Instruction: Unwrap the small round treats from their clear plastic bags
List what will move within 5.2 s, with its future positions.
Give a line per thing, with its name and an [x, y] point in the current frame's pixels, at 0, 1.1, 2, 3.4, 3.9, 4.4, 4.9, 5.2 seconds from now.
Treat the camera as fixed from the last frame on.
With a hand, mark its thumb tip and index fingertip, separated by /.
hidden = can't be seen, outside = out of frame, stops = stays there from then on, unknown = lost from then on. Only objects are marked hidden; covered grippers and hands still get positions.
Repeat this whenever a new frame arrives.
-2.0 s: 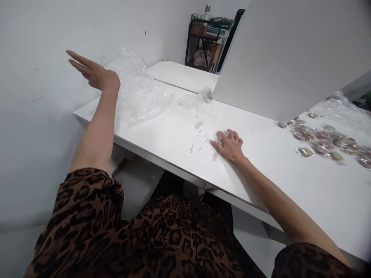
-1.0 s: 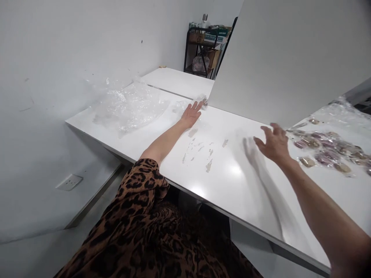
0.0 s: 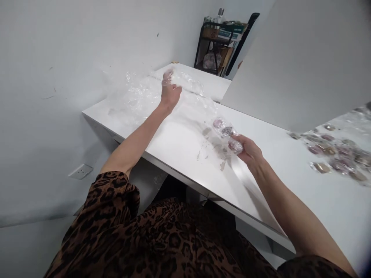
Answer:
clear plastic bag: [203, 108] [237, 160] [237, 149] [288, 108] [240, 117] [215, 142] [151, 63] [161, 75]
pair of pink and brown round treats: [224, 128] [244, 164] [242, 157] [241, 165] [241, 165] [241, 165] [231, 156] [232, 169]
left hand: [184, 81]/[179, 70] [253, 122]/[250, 130] [245, 94]/[261, 103] outside [241, 1]/[274, 20] [214, 150]/[207, 138] [152, 76]/[119, 66] [187, 118]/[168, 94]
right hand: [230, 137]/[235, 137] [258, 158]/[256, 155] [245, 165]/[243, 156] [254, 164]/[251, 154] [233, 153]/[245, 132] [215, 134]/[211, 143] [224, 162]/[225, 151] [228, 169]/[228, 167]

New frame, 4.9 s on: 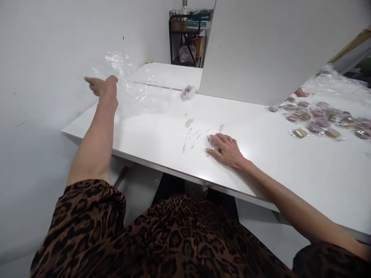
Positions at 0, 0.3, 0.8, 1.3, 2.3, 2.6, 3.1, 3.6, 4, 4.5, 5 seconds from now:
clear plastic bag: [116, 69] [126, 80] [126, 80] [126, 80] hidden hidden hidden hidden hidden hidden hidden
pair of pink and brown round treats: [213, 142] [216, 153] [274, 136] [304, 115] hidden hidden hidden hidden hidden hidden hidden
clear plastic bag: [187, 93] [187, 93] [187, 93] [190, 92] [225, 125] [206, 126] [216, 138] [217, 135] [219, 137] [233, 142] [234, 142]
pair of dark purple round treats: hidden hidden hidden hidden hidden hidden hidden [225, 127] [222, 136] [229, 141] [230, 137]
left hand: [121, 82]/[85, 79] [162, 115]/[138, 96] [189, 108]/[185, 97] [191, 98]/[189, 88] [215, 130]/[211, 127] [199, 112]/[190, 106] [207, 116]/[204, 110] [200, 116]/[197, 122] [200, 111]/[203, 117] [213, 119]/[203, 106] [220, 123]/[219, 124]
right hand: [208, 149]/[209, 139] [212, 155]/[213, 153] [274, 126]/[273, 133] [281, 132]/[292, 120] [235, 127]/[238, 127] [223, 148]/[225, 146] [223, 128]/[225, 127] [227, 128]/[231, 129] [226, 131]/[227, 122] [247, 118]/[246, 123] [262, 114]/[260, 112]

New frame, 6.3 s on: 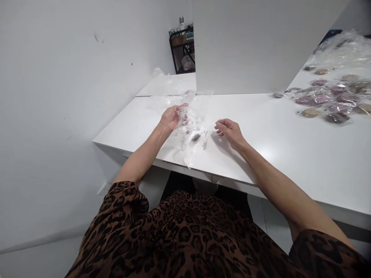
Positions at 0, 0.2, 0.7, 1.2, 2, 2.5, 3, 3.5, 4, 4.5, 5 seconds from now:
clear plastic bag: [190, 127] [189, 124] [164, 109] [162, 127] [154, 123] [135, 104] [146, 105] [146, 105] hidden hidden hidden
pair of dark purple round treats: [196, 137] [197, 136] [204, 137] [200, 137] [345, 123] stops
clear plastic bag: hidden hidden [186, 97] [186, 97] [186, 97] [186, 97] [190, 97] [214, 129] [223, 125] [220, 128] [214, 146]
left hand: [183, 109]/[185, 104] [184, 104]/[186, 101] [146, 94]/[151, 89] [143, 128]/[146, 127] [132, 106]/[133, 105] [153, 94]/[143, 89] [191, 101]/[187, 93] [208, 128]/[213, 120] [215, 132]/[213, 129] [197, 120]/[195, 128] [208, 149]/[210, 141]
right hand: [214, 123]/[216, 125] [213, 124]/[215, 126] [214, 127]/[215, 125] [193, 143]/[195, 135] [251, 125]/[256, 114] [248, 130]/[249, 120] [247, 128]/[245, 122] [219, 138]/[220, 129] [231, 116]/[234, 124] [224, 139]/[226, 140] [226, 161]/[222, 160]

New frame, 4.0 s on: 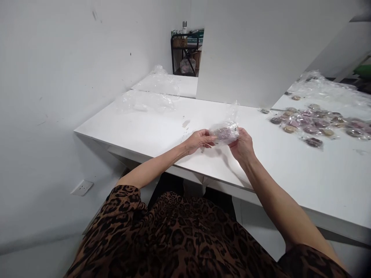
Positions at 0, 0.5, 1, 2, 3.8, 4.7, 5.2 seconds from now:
clear plastic bag: [224, 131] [223, 134] [214, 150] [208, 155] [220, 152] [212, 157] [231, 109]
pink round treat: [223, 134] hidden hidden hidden [209, 140] [197, 139] [204, 131]
grey-brown round treat: hidden hidden [218, 150] [215, 147] hidden [215, 143] [216, 130]
left hand: [218, 137]/[213, 134] [200, 123]/[196, 131] [207, 153]/[209, 145] [215, 138]/[210, 135] unknown
right hand: [233, 124]/[234, 132] [227, 144]/[227, 146] [226, 165]/[221, 165] [232, 133]/[237, 137] [258, 130]/[259, 134] [232, 146]/[233, 143] [258, 77]/[247, 78]

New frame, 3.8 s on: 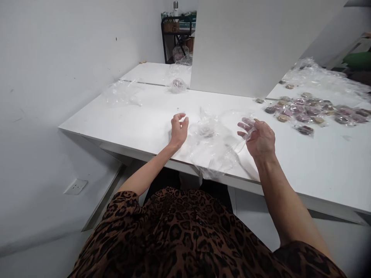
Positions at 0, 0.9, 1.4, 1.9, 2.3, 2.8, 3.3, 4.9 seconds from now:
clear plastic bag: [216, 143] [207, 148] [222, 96] [156, 63] [155, 66] [119, 72] [119, 72] hidden
pink round treat: [204, 131] [192, 131] [200, 123] [205, 132] [205, 132] [205, 132] [205, 132] hidden
grey-brown round treat: hidden [210, 134] [211, 121] [208, 121] [206, 120] [206, 120] [206, 120] hidden
clear plastic bag: [178, 85] [178, 85] [178, 85] [178, 85] [178, 85] [178, 84] hidden [215, 119]
right hand: [253, 119]/[254, 123] [227, 136]/[229, 134] [255, 61]/[244, 61] [226, 47]/[209, 44] [213, 101]/[211, 97] [212, 119]/[212, 120] [215, 115]/[214, 118] [235, 109]/[227, 111]

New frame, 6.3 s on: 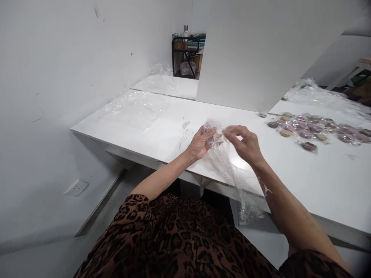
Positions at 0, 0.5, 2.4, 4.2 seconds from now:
clear plastic bag: [227, 166] [209, 180] [206, 158] [142, 80]
dark purple round treat: hidden [240, 135] hidden [228, 137]
left hand: [218, 128]/[212, 126] [224, 133]/[216, 129] [213, 125]/[202, 123] [143, 96]/[134, 96]
right hand: [224, 133]/[228, 133] [238, 113]/[244, 125] [226, 111]/[222, 121] [231, 112]/[235, 110]

